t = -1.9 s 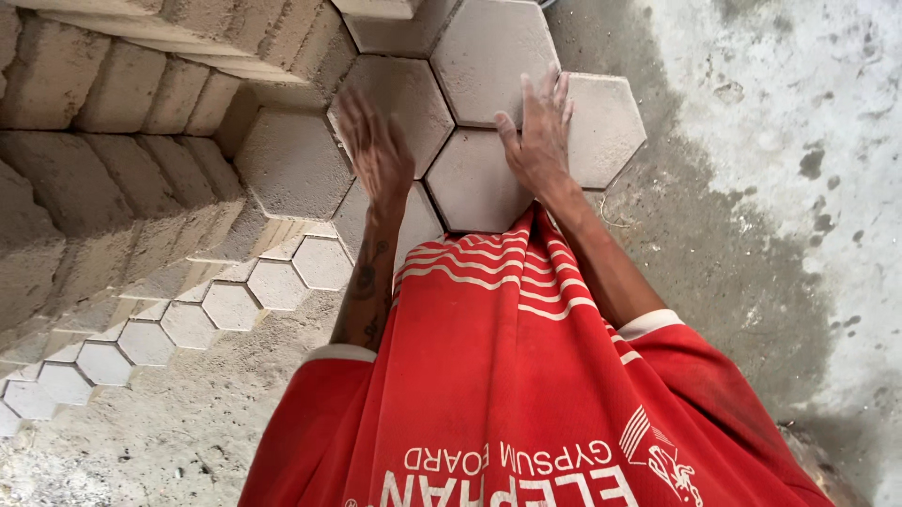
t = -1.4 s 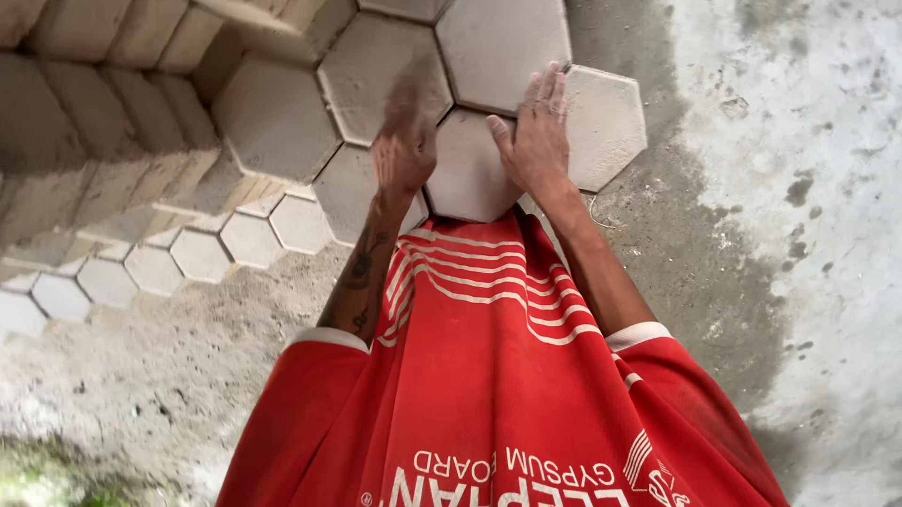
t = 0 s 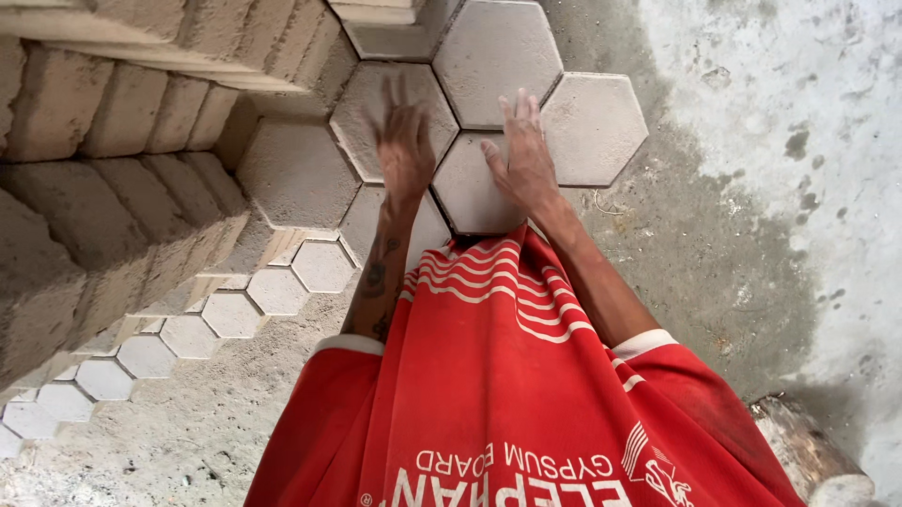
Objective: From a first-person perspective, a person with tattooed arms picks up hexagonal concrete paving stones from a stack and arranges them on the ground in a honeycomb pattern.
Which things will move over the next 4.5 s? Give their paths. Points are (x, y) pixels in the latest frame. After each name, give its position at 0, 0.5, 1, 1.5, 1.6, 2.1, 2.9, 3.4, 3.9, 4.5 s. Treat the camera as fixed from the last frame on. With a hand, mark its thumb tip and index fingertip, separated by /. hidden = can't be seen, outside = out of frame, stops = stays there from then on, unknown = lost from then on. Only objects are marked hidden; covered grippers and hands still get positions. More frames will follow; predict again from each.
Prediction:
left hand: (419, 112)/(432, 114) (436, 114)/(422, 78) (430, 109)/(419, 74) (433, 106)/(421, 73) (424, 115)/(413, 78) (478, 157)/(457, 107) (476, 164)/(441, 125) (508, 201)/(492, 157) (522, 210)/(514, 168) (527, 195)/(508, 158)
right hand: (484, 142)/(504, 96) (496, 147)/(504, 94) (500, 111)/(531, 53) (477, 96)/(495, 42) (489, 73)/(532, 24) (518, 127)/(542, 89) (537, 174)/(562, 139) (565, 193)/(588, 158) (563, 185)/(579, 149) (583, 170)/(595, 133)

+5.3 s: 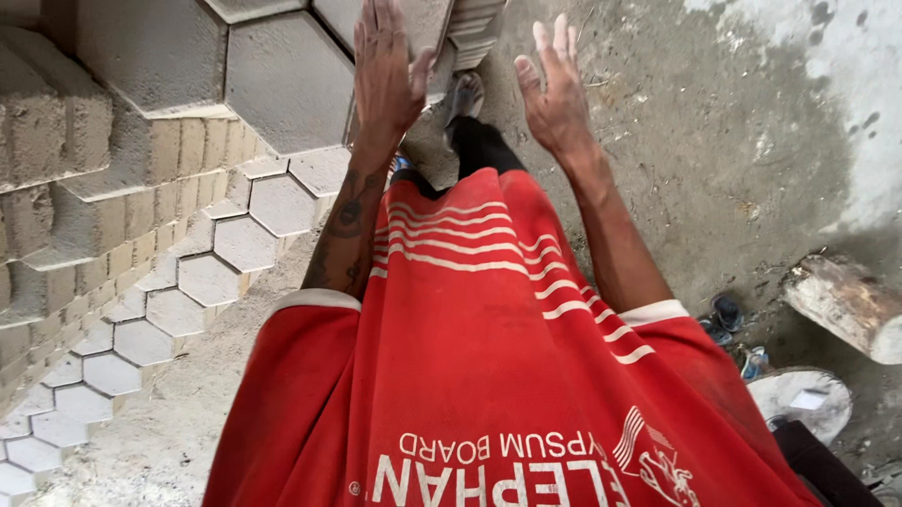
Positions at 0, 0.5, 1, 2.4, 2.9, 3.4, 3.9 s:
left hand: (431, 49)/(394, 5) outside outside outside (421, 22)/(392, 4) (263, 138)/(224, 117) (95, 236)/(77, 204)
right hand: (522, 61)/(539, 22) outside outside outside outside (349, 32)/outside (242, 110)/(223, 67)

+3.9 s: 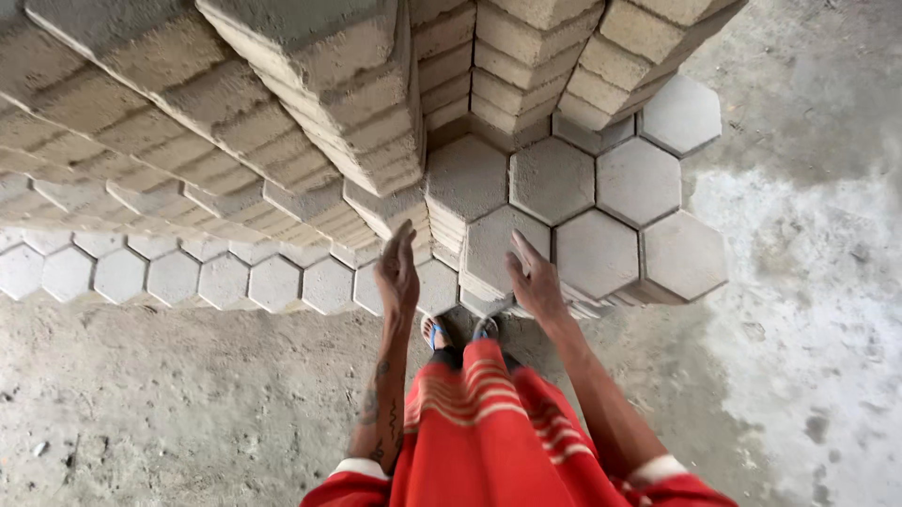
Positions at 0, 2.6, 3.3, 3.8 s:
gray hexagonal concrete paver: (303, 17) (296, 107) (317, 69) (340, 225)
left hand: (406, 242)/(408, 222) (239, 100)/(175, 54) (240, 122)/(193, 61) (279, 234)/(253, 183)
right hand: (511, 253)/(514, 230) (338, 60)/(366, 85) (345, 111)/(402, 72) (352, 263)/(410, 244)

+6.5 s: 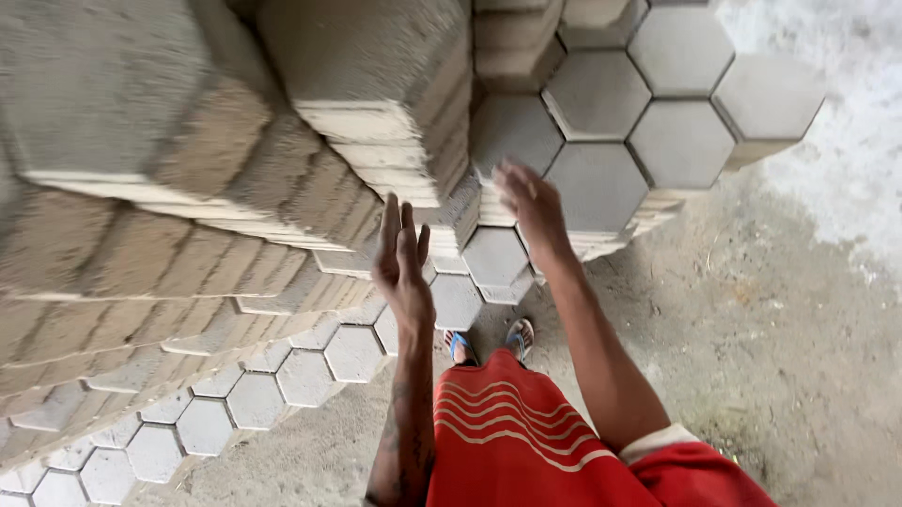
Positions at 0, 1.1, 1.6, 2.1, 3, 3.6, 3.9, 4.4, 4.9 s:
gray hexagonal concrete paver: (364, 39) (408, 71) (445, 64) (453, 76) (506, 282) (504, 274) (499, 257) stops
left hand: (409, 228)/(390, 198) (450, 188)/(391, 148) (437, 145)/(355, 147) (415, 133)/(378, 116) (463, 312)/(448, 292) (477, 287)/(470, 275) (472, 272)/(463, 258) (472, 260)/(477, 267) (471, 258)/(476, 260)
right hand: (502, 169)/(507, 162) (483, 69)/(486, 60) (526, 25)/(523, 26) (523, 34)/(520, 64) (537, 296)/(558, 276) (519, 280)/(526, 275) (516, 271)/(527, 264) (515, 269)/(521, 272) (516, 269)/(522, 274)

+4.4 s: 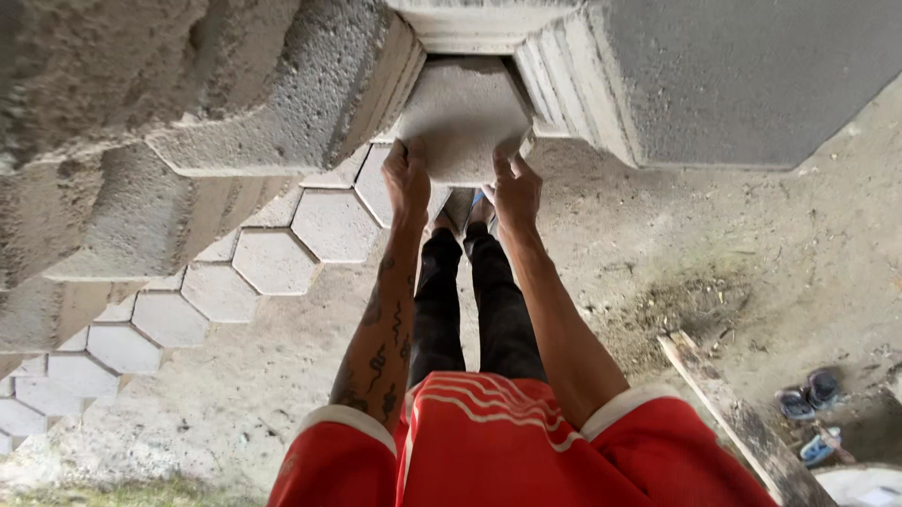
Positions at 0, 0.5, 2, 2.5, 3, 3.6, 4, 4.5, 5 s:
gray hexagonal concrete paver: (462, 121) (463, 123) (464, 145) (464, 145) (464, 145) (464, 145) (464, 145) hidden hidden
gray hexagonal concrete paver: hidden hidden hidden hidden hidden hidden (478, 315) (479, 154) (478, 124)

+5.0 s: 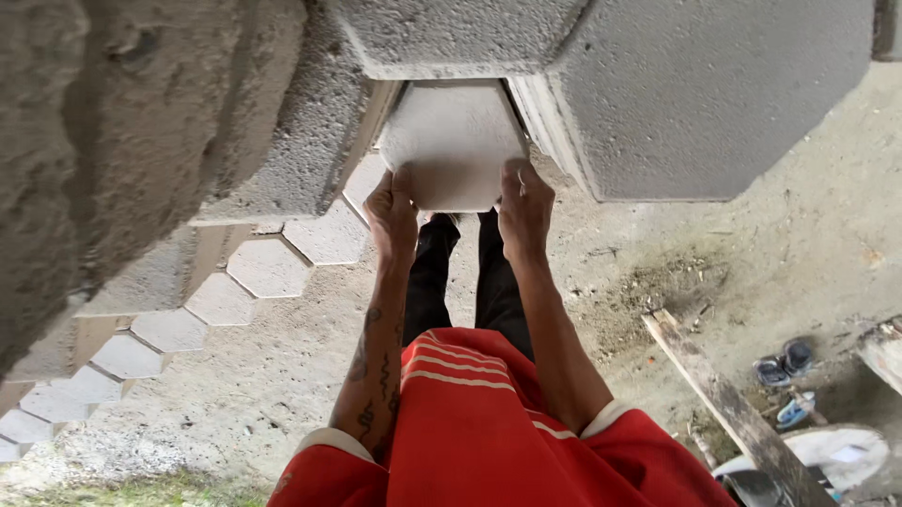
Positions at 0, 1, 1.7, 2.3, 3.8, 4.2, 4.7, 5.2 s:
gray hexagonal concrete paver: (454, 145) (450, 153) (438, 177) (438, 177) (438, 177) (438, 177) hidden hidden
gray hexagonal concrete paver: hidden hidden hidden hidden hidden (454, 477) (458, 275) (453, 175)
left hand: (399, 172)/(416, 179) (404, 185)/(398, 172) (213, 472)/(228, 379) unknown
right hand: (510, 167)/(501, 161) (503, 173)/(503, 165) (464, 361)/(475, 290) unknown

